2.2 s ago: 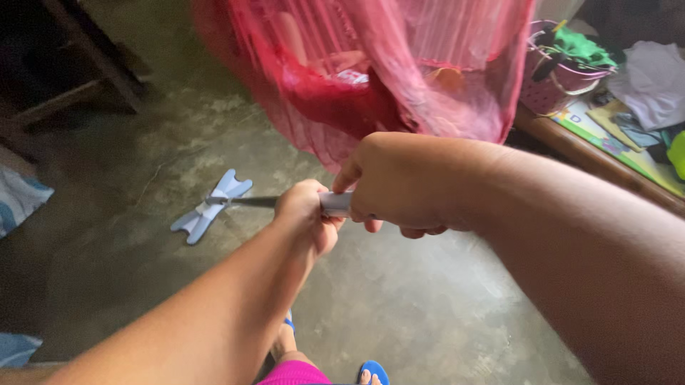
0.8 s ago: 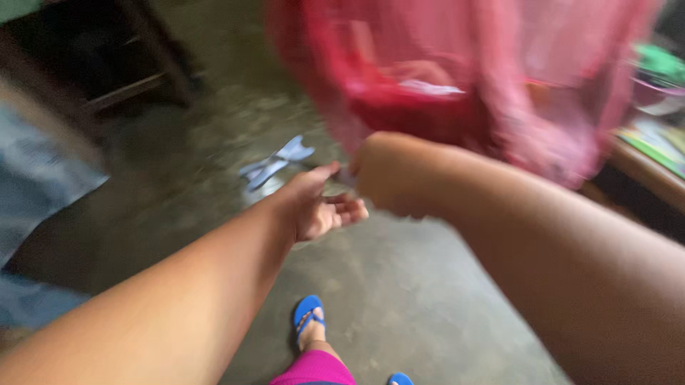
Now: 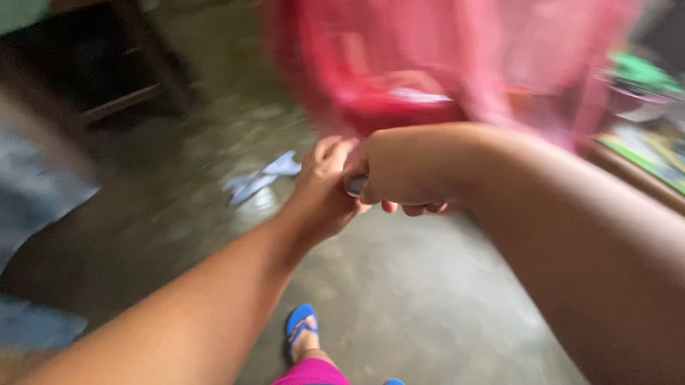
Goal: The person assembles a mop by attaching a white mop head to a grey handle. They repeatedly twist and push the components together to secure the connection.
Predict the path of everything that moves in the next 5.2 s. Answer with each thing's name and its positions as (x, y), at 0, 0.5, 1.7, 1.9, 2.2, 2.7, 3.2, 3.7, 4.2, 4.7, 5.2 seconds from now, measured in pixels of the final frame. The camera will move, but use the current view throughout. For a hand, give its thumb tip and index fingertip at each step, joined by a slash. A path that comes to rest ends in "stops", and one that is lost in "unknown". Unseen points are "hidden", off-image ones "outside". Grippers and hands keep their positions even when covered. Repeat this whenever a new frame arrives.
grey-handled mop with X-shaped head: (294, 176) (368, 226) outside outside outside outside outside outside outside (434, 340) (570, 360)
left hand: (370, 192)/(365, 144) (505, 264)/(512, 252) outside/(558, 358) outside outside (497, 377)/(467, 354) (524, 369)/(498, 349) outside/(648, 350) (428, 304)/(405, 296) (539, 308)/(523, 298) outside/(668, 337)
right hand: (367, 206)/(366, 209) (533, 272)/(497, 248) outside outside outside outside outside/(516, 384) outside (457, 353)/(426, 329) (616, 348)/(550, 312) outside

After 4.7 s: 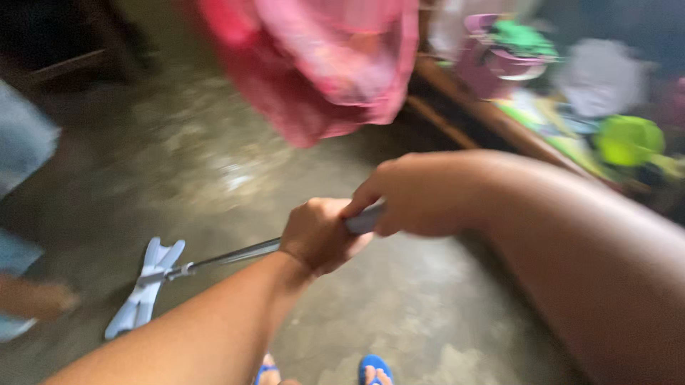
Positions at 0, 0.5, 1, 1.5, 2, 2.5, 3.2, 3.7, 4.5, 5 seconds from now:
grey-handled mop with X-shaped head: (257, 249) (344, 248) (193, 212) (180, 203) (323, 319) outside (482, 230) (468, 159) (409, 328) (407, 280)
left hand: (369, 227)/(361, 222) (462, 253)/(453, 237) (292, 203)/(293, 196) (263, 232)/(269, 218) (443, 379)/(449, 367) outside (539, 274)/(532, 278) (476, 227)/(480, 226) (492, 384)/(486, 373) (461, 329)/(455, 325)
right hand: (384, 237)/(351, 219) (508, 270)/(467, 240) (302, 208)/(301, 211) (243, 243)/(238, 228) outside/(440, 381) outside (585, 328)/(579, 320) (483, 215)/(477, 214) outside outside

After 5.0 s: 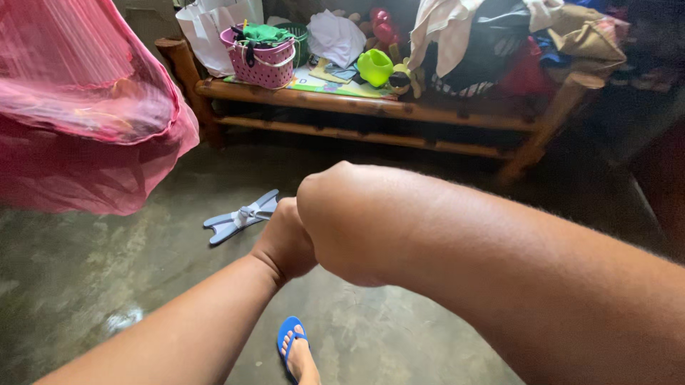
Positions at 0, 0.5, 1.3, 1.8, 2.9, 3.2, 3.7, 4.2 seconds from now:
grey-handled mop with X-shaped head: (263, 215) (221, 126) (217, 141) (277, 243) (166, 217) (229, 225) (469, 279) (346, 298)
left hand: (339, 229)/(334, 230) (274, 152)/(278, 141) (225, 181)/(223, 141) (389, 225)/(390, 207) (213, 277)/(189, 221) (233, 267)/(225, 214) (484, 294)/(486, 273) (355, 305)/(356, 294)
right hand: (363, 252)/(356, 248) (267, 148)/(262, 142) (254, 154)/(256, 152) (411, 250)/(374, 218) (234, 219)/(233, 222) (266, 239)/(247, 227) (606, 326)/(509, 277) (399, 336)/(371, 300)

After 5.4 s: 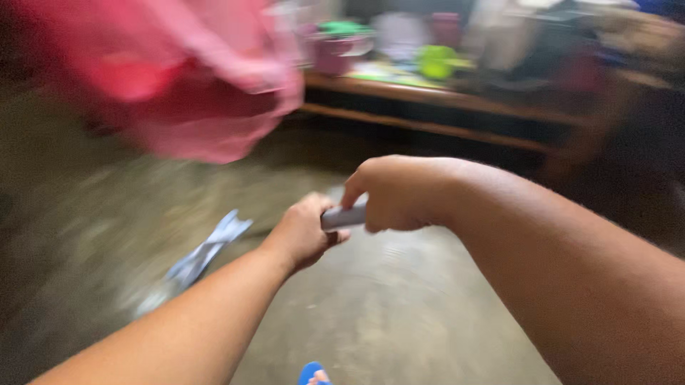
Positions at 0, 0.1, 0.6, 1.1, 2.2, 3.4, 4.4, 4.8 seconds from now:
grey-handled mop with X-shaped head: (330, 219) (320, 243) (659, 314) (443, 199) (562, 251) (568, 174) (550, 155) (577, 179)
left hand: (346, 236)/(339, 209) (407, 240)/(407, 226) (636, 331)/(640, 318) (508, 210)/(514, 206) (546, 262)/(543, 250) (581, 205)/(577, 206) (538, 180)/(544, 172) (576, 177)/(576, 181)
right hand: (377, 229)/(353, 211) (450, 248)/(418, 225) outside (546, 216)/(537, 213) (631, 274)/(614, 266) (629, 122)/(630, 144) (563, 147)/(573, 153) (568, 136)/(585, 150)

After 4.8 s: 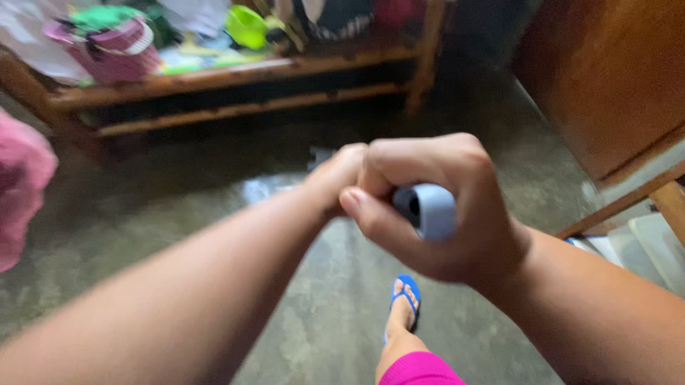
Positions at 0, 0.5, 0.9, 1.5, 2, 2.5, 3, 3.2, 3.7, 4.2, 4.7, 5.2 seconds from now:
grey-handled mop with X-shaped head: (405, 200) (320, 275) (388, 157) (335, 100) (323, 274) (328, 250) (270, 105) (259, 125) (333, 188) (326, 176) (313, 97) (284, 221)
left hand: (413, 165)/(416, 166) (378, 251)/(375, 244) (407, 163)/(403, 159) (356, 120)/(360, 101) (342, 242)/(338, 228) (308, 192)/(306, 188) (298, 231)/(271, 187) (298, 240)/(269, 196) (346, 199)/(335, 167) (340, 168)/(333, 164) (327, 114)/(323, 108) (321, 199)/(314, 192)
right hand: (346, 191)/(381, 206) outside (462, 100)/(495, 143) (283, 89)/(318, 100) outside (252, 264)/(274, 269) (285, 128)/(290, 125) (267, 149)/(280, 145) (94, 272)/(212, 315) (251, 170)/(287, 179) (270, 73)/(290, 78) (191, 241)/(229, 249)

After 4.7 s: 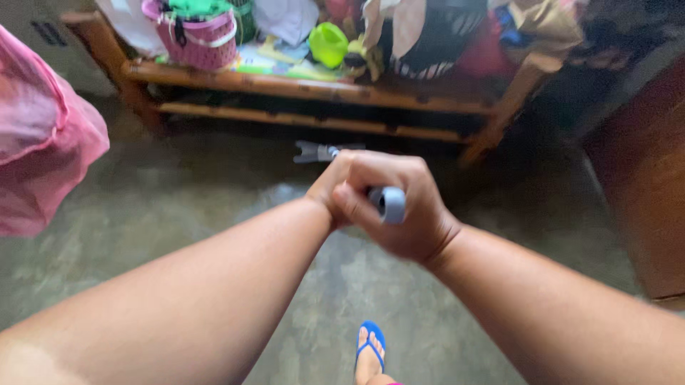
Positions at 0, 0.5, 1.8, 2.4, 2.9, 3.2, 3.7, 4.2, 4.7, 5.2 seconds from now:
grey-handled mop with X-shaped head: (377, 197) outside hidden outside outside outside hidden outside outside outside
left hand: (385, 199)/(383, 193) (355, 334)/(349, 325) unknown
right hand: (339, 188)/(359, 197) outside unknown

